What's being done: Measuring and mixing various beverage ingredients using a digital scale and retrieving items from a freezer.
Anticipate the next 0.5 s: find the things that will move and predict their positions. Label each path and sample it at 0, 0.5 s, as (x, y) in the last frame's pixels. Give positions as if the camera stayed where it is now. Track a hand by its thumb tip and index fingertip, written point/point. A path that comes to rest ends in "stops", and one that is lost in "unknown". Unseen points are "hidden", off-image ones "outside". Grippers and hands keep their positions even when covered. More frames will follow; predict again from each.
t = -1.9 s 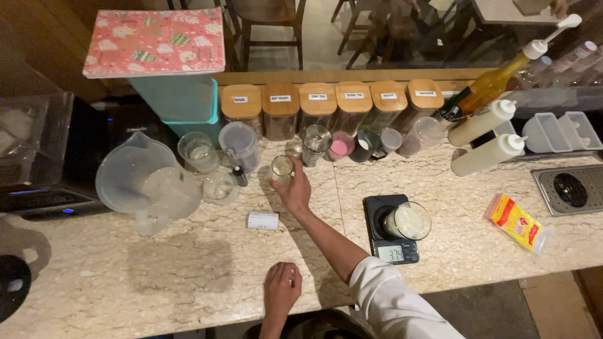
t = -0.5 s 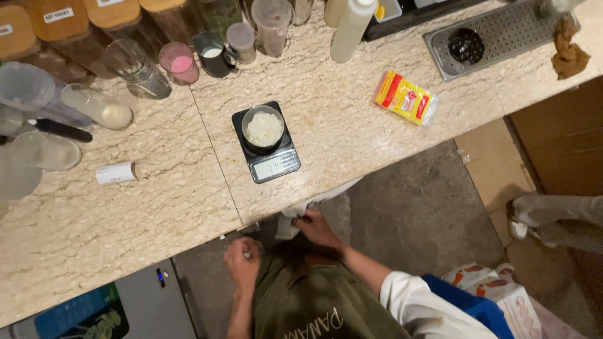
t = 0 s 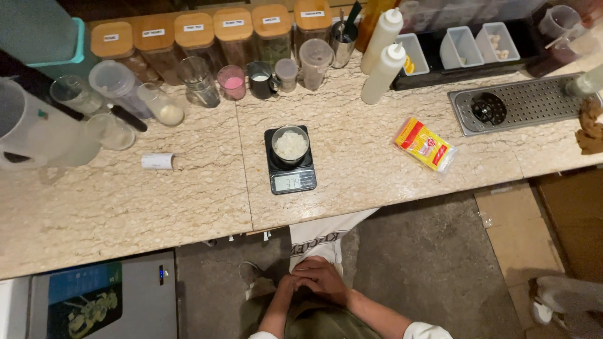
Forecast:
left hand: (303, 274)/(299, 278) (185, 324)/(183, 313)
right hand: (296, 280)/(291, 274) (293, 212)/(296, 193)

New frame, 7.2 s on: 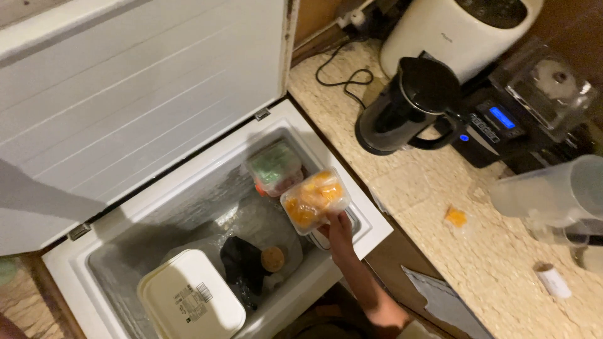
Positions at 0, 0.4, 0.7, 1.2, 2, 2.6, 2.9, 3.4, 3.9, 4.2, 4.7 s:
clear tub of orange packets: (316, 201) (389, 247) (404, 242) (424, 211) (413, 197) stops
translucent lid of the orange-packet tub: hidden (334, 231) (338, 229) (377, 181) (414, 194) stops
translucent lid of the green-packet tub: (274, 162) (274, 162) (274, 162) (274, 162) (274, 162) (275, 162) (271, 162) (270, 170) (334, 202) (350, 202) (369, 205)
right hand: (329, 206)/(325, 205) (401, 262)/(396, 259) (422, 256)/(415, 250) (439, 229)/(430, 219) (438, 192)/(440, 181) (461, 230)/(456, 223) (434, 247)/(428, 241) (406, 242)/(400, 237) (353, 224)/(352, 210) (365, 221)/(362, 215) (376, 226)/(374, 221)

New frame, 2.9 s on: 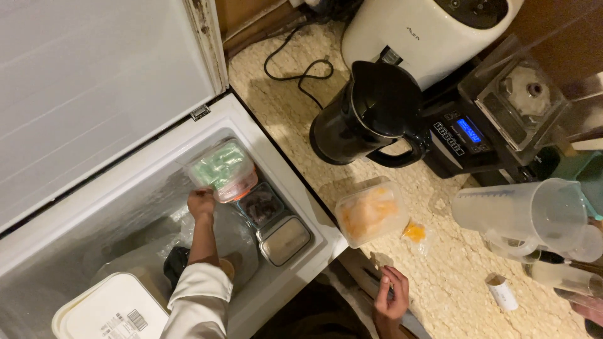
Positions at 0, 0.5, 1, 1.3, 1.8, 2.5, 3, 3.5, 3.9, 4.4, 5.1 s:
clear tub of orange packets: (370, 214) (370, 214) (370, 214) (370, 214) (370, 214) (370, 214) (370, 214) (370, 214) (372, 219) (352, 236) (216, 186)
translucent lid of the orange-packet tub: (370, 212) (370, 212) (370, 212) (370, 212) (370, 212) (370, 212) (370, 212) (370, 212) (372, 217) (352, 234) (215, 183)
translucent lid of the green-packet tub: (220, 166) (218, 176) (274, 235) (296, 230) (319, 231) (203, 176) (215, 168) (220, 168) (220, 168) (220, 168) hidden
small clear packet of green pieces: hidden hidden hidden hidden (201, 168) (187, 267) (187, 242) (216, 204) (322, 236) (275, 280) outside
left hand: (209, 186)/(203, 192) (200, 204)/(196, 200) (252, 236)/(247, 235) (240, 186)/(243, 189) (221, 176)/(219, 169) (183, 261)/(170, 253) (191, 242)/(171, 229) (218, 202)/(205, 188) (329, 235)/(327, 219) (315, 246)/(315, 231) (204, 334)/(201, 323)
right hand: (386, 277)/(381, 269) (358, 270)/(353, 264) (297, 259)/(297, 241) (313, 250)/(311, 242) (326, 253)/(325, 247) (240, 184)/(222, 179) (248, 191)/(233, 180) (302, 229)/(299, 216) (398, 197)/(396, 200) (376, 213)/(373, 221) (234, 164)/(246, 172)

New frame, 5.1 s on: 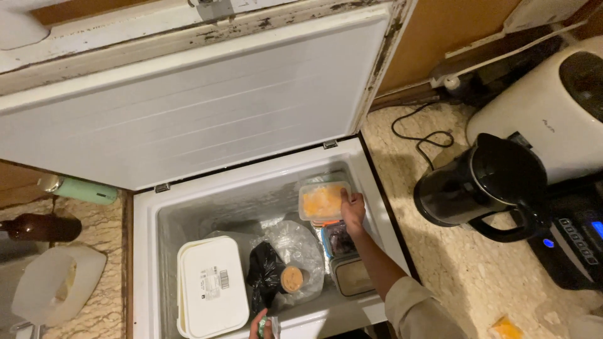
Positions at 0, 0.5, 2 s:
clear tub of orange packets: (324, 201) (323, 186) (322, 224)
translucent lid of the orange-packet tub: (324, 199) (323, 184) (321, 221)
small clear packet of green pieces: (268, 327) (276, 301) outside
left hand: (268, 316)/(267, 308) (274, 291)/(274, 284) outside
right hand: (343, 190)/(349, 201) (356, 190)/(346, 185) (413, 321)/(421, 316)

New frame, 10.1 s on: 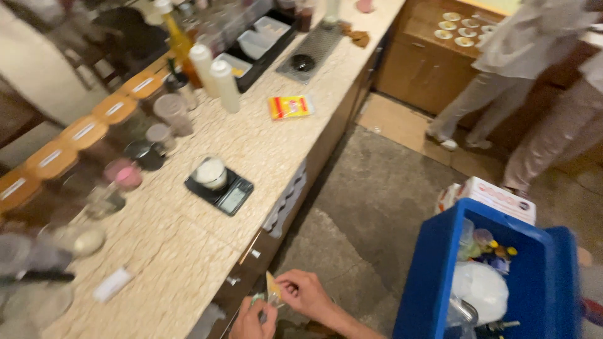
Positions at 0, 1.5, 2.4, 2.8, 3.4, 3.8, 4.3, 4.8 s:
small clear packet of orange pieces: (273, 288) (229, 212) (209, 165) (208, 161) (204, 142) (219, 158) (211, 157) (208, 155)
small clear packet of green pieces: (258, 304) (159, 228) (157, 212) stops
left hand: (270, 309)/(268, 313) (182, 233)/(171, 219) (199, 162)/(187, 161) (188, 153)/(185, 159) (192, 143)/(191, 149) (197, 148)/(195, 153) (192, 154)/(188, 158) (189, 156)/(189, 163)
right hand: (283, 288)/(275, 284) (242, 196)/(240, 199) (225, 160)/(225, 158) (223, 158)/(227, 157) (254, 187)/(247, 183) (243, 169)/(238, 155) (221, 151)/(220, 148) (215, 148)/(218, 148)

